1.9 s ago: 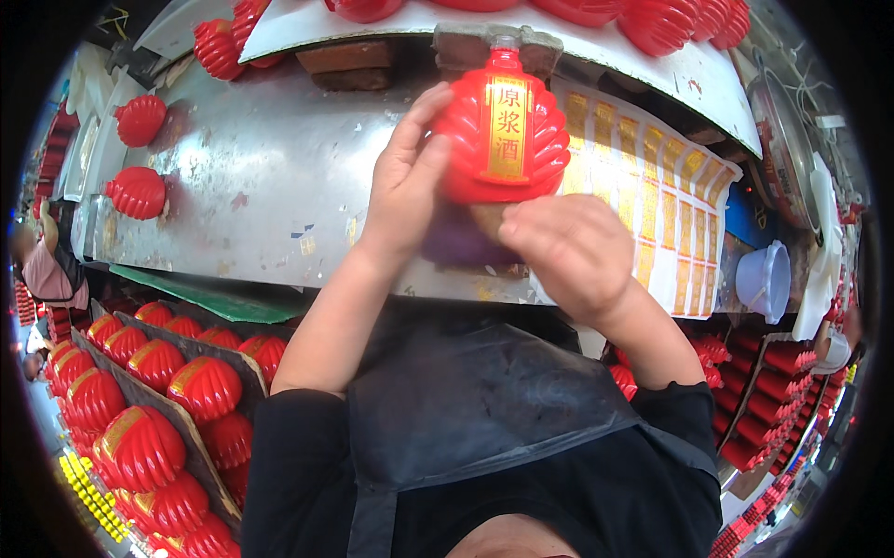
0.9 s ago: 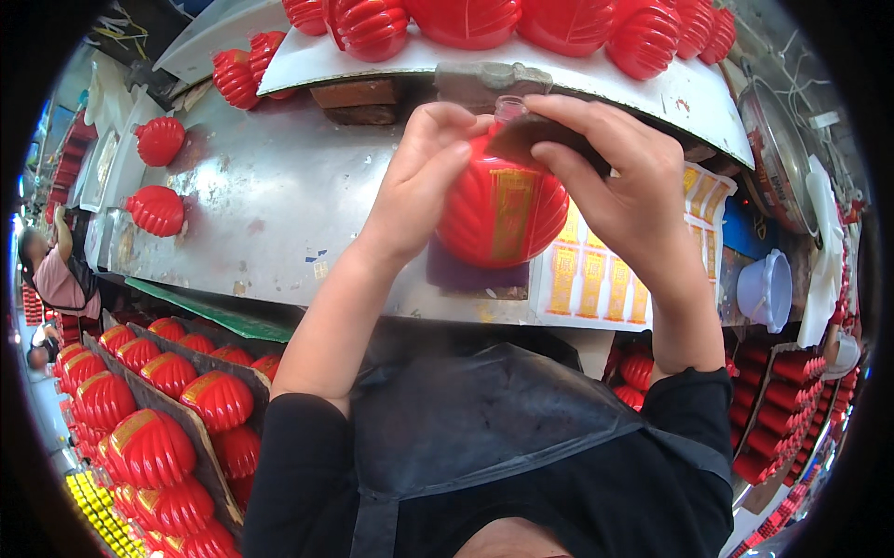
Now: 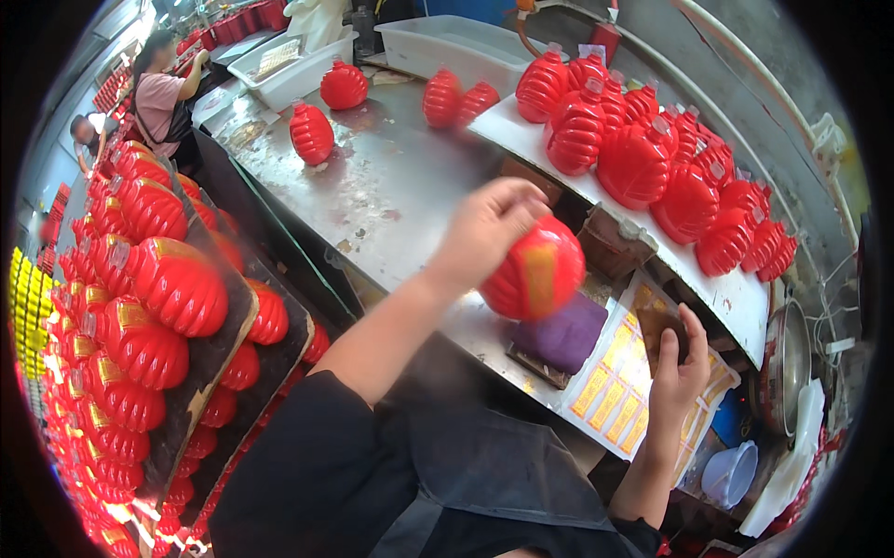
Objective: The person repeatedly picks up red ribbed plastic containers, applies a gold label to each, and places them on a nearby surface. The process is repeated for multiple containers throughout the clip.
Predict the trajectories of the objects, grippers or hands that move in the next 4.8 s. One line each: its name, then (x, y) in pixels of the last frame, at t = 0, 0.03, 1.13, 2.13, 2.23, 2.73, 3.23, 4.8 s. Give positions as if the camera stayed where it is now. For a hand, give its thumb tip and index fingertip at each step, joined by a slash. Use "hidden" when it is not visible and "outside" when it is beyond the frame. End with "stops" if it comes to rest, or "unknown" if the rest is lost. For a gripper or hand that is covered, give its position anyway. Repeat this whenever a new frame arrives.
red ribbed bottle: (534, 268) (518, 252) (445, 169) stops
red ribbed bottle: (634, 166) (634, 166) (634, 166) (637, 190) (624, 190) (566, 177) (817, 385) (820, 369)
red ribbed bottle: (344, 86) (344, 86) (344, 86) (347, 97) (350, 102) (397, 53) (557, 122) (587, 160)
red ribbed bottle: (311, 134) (311, 134) (307, 139) (305, 136) (307, 140) (329, 87) (489, 106) (529, 116)
brown flat scraper: (659, 335) (656, 341) (666, 366) (656, 167) (654, 171) (641, 191) (814, 447) (814, 410)
left hand: (545, 222)/(551, 208) (528, 203)/(531, 190) (307, 79)/(292, 72) (323, 77)/(317, 70) (325, 81)/(318, 74) (368, 18)/(365, 7) (559, 82)/(562, 72) (591, 270)/(611, 241)
right hand: (670, 330)/(680, 307) (668, 334)/(676, 311) (679, 329)/(667, 339) (644, 104)/(662, 108) (606, 92)/(623, 91) (637, 131)/(641, 138) unknown

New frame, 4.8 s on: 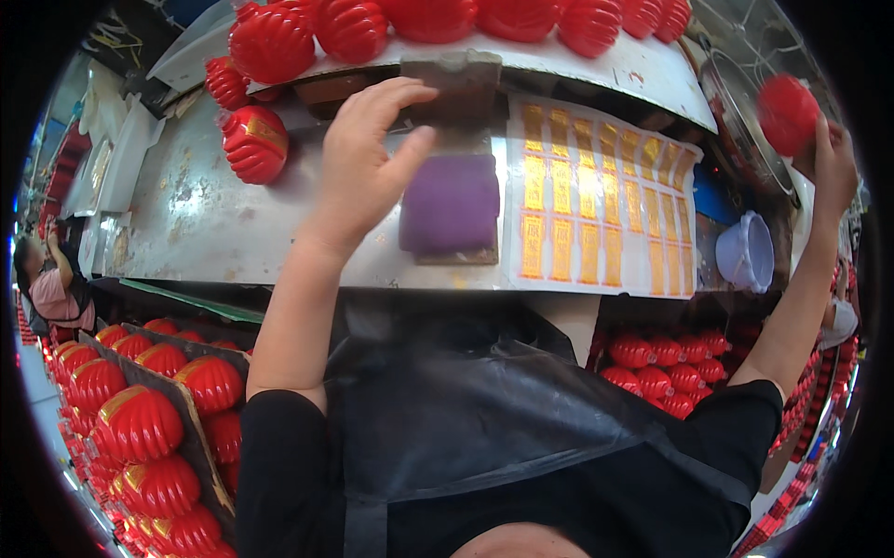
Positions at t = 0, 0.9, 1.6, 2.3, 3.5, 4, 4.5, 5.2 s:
red ribbed bottle: (788, 114) (456, 148) (467, 153) (490, 164) (479, 166) (477, 157) stops
brown flat scraper: (806, 162) hidden (620, 219) hidden (539, 217) (518, 225) (530, 223) (520, 225)
gold label: (532, 247) (532, 247) (549, 176) (464, 133) stops
left hand: (425, 135)/(426, 90) (479, 160)/(414, 91) (462, 157)/(410, 102) (465, 117)/(429, 87) (432, 146)/(414, 108) (452, 157)/(422, 104) (439, 152)/(422, 106) (449, 160)/(424, 107)
right hand: (819, 115)/(826, 120) (532, 293)/(533, 269) (569, 153)/(568, 174) (485, 172)/(470, 146) (493, 142)/(500, 112) (473, 161)/(507, 108) (481, 154)/(508, 110) (475, 162)/(508, 106)

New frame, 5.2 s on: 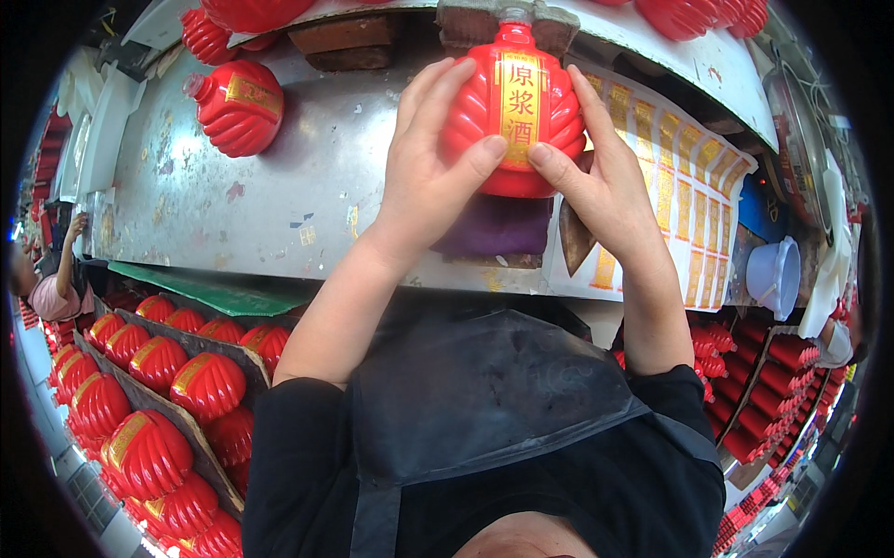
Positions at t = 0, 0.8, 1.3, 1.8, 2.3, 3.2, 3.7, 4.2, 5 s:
red ribbed bottle: (514, 119) (512, 119) (507, 119) (515, 118) (508, 114) (516, 139) (519, 154) stops
brown flat scraper: (576, 233) (580, 232) (560, 107) (492, 230) (533, 149) (584, 213) (592, 223) (595, 216) (587, 97)
gold label: (521, 110) (519, 109) (518, 106) (518, 110) (516, 96) (522, 154) (525, 167) (524, 169) (522, 155)
left hand: (499, 144)/(468, 68) (507, 150)/(462, 65) (510, 151)/(461, 63) (476, 128)/(463, 67) (471, 125)/(455, 68) (528, 97)/(499, 33) (528, 106)/(507, 50) (504, 84)/(505, 47) (514, 48)/(524, 33)
right hand: (533, 150)/(572, 77) (543, 148)/(570, 82) (565, 116)/(553, 64) (533, 232)/(516, 239) (537, 159)/(535, 123) (542, 110)/(547, 74) (546, 114)/(539, 81) (542, 104)/(537, 84) (592, 89)/(608, 56)

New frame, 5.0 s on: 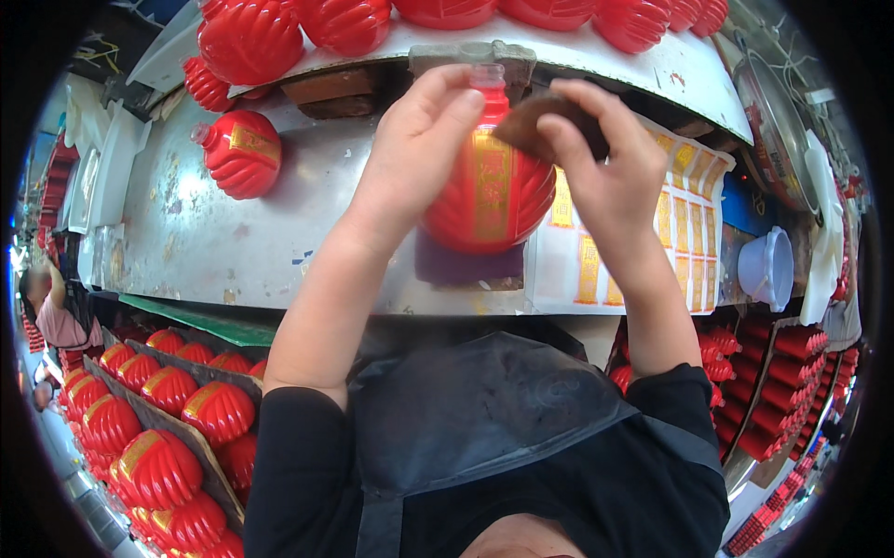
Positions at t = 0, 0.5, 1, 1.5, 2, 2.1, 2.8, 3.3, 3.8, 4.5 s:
red ribbed bottle: (489, 181) (484, 181) (479, 155) (480, 154) (486, 179) (488, 176) (491, 188) (477, 166) (483, 185) (454, 172)
brown flat scraper: (542, 126) (489, 94) (450, 261) (503, 219) (492, 108) (504, 79) (523, 112) (497, 245) (529, 116) (510, 165)
gold label: (492, 186) (489, 182) (488, 150) (484, 147) (501, 182) (502, 180) (501, 199) (477, 172) (496, 192) (467, 169)
left hand: (474, 89)/(486, 73) (444, 89)/(470, 74) (441, 80)/(455, 81) (438, 85)/(456, 87) (445, 101)/(462, 95) (440, 104)/(454, 98) (498, 151)/(461, 80) (449, 77)/(458, 75) (455, 90)/(461, 79) (386, 92)/(399, 85)
right hand: (547, 117)/(557, 84) (493, 80)/(494, 53) (479, 281)/(470, 276) (531, 239)/(528, 221) (508, 107)/(498, 75) (509, 78)/(499, 41) (527, 111)/(518, 67) (512, 268)/(508, 268) (534, 112)/(540, 77) (508, 159)/(513, 124)

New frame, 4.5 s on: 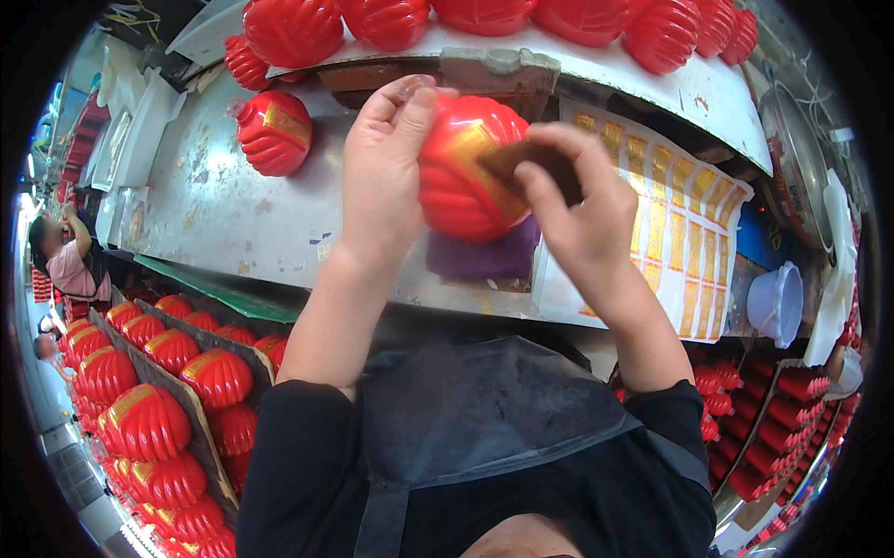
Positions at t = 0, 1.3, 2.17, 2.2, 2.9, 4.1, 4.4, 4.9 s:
red ribbed bottle: (472, 167) (213, 126) (248, 120) (249, 122) (230, 121) stops
red ribbed bottle: (580, 18) (580, 18) (580, 18) (580, 18) (582, 8) (796, 162) (795, 156) (833, 149)
brown flat scraper: (528, 167) (613, 223) (640, 49) (638, 40) (614, 1) (799, 196) (799, 190) (837, 207)
gold label: (486, 167) (214, 115) (249, 106) (249, 106) hidden hidden hidden hidden
left hand: (416, 87)/(430, 82) (177, 105)/(174, 109) (215, 93)/(209, 93) (218, 93)/(213, 92) (295, 126)/(294, 106) (387, 145)/(394, 134) (377, 152)/(385, 140) (416, 188)/(423, 152)
right hand: (527, 163)/(534, 129) (610, 189)/(596, 199) outside outside outside (809, 160)/(813, 157) (810, 168)/(814, 178) unknown

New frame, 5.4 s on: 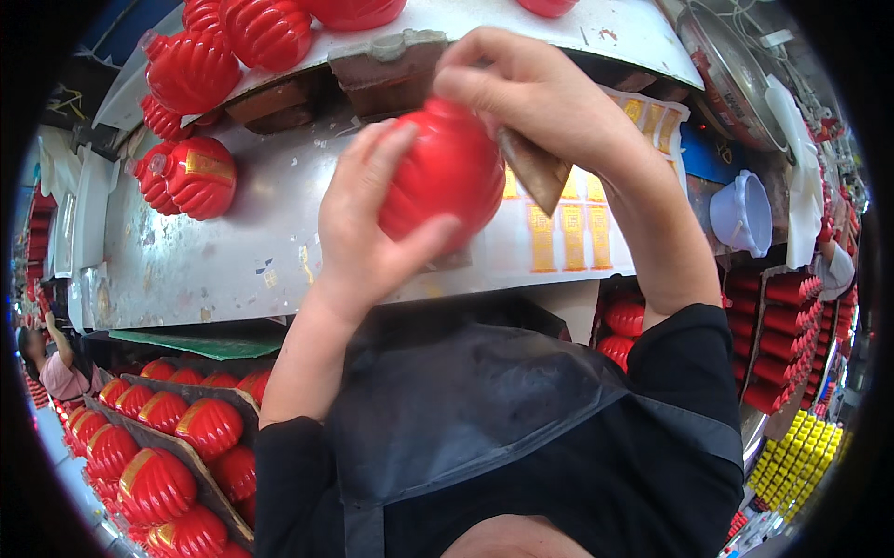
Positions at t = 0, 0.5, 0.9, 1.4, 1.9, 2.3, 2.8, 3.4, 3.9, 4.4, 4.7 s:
red ribbed bottle: (439, 176) (407, 149) (414, 146) (422, 155) (419, 153) (425, 163) (421, 149) stops
brown flat scraper: (536, 169) (583, 239) (604, 277) (562, 240) (499, 192) (499, 158) (512, 175) (500, 224) (499, 230) (514, 222) (501, 228)
gold label: (542, 239) (542, 239) (541, 235) (400, 129) (410, 143) (417, 146) (415, 137) stops
left hand: (447, 214)/(413, 120) (392, 148)/(339, 102) (411, 169)/(360, 105) (377, 114)/(366, 85) (397, 131)/(368, 85) (421, 153)/(391, 88) (367, 123)/(370, 90) (401, 154)/(365, 103) (402, 157)/(368, 106) (373, 153)/(360, 106) (400, 160)/(367, 107)
right hand: (444, 88)/(445, 81) (546, 294)/(546, 270) (563, 219)/(560, 231) (443, 162)/(408, 148) (442, 121)/(457, 92) (416, 94)/(428, 104) (444, 112)/(435, 103) (424, 153)/(457, 92) (430, 163)/(463, 96) (437, 155)/(463, 107) (430, 161)/(461, 96)

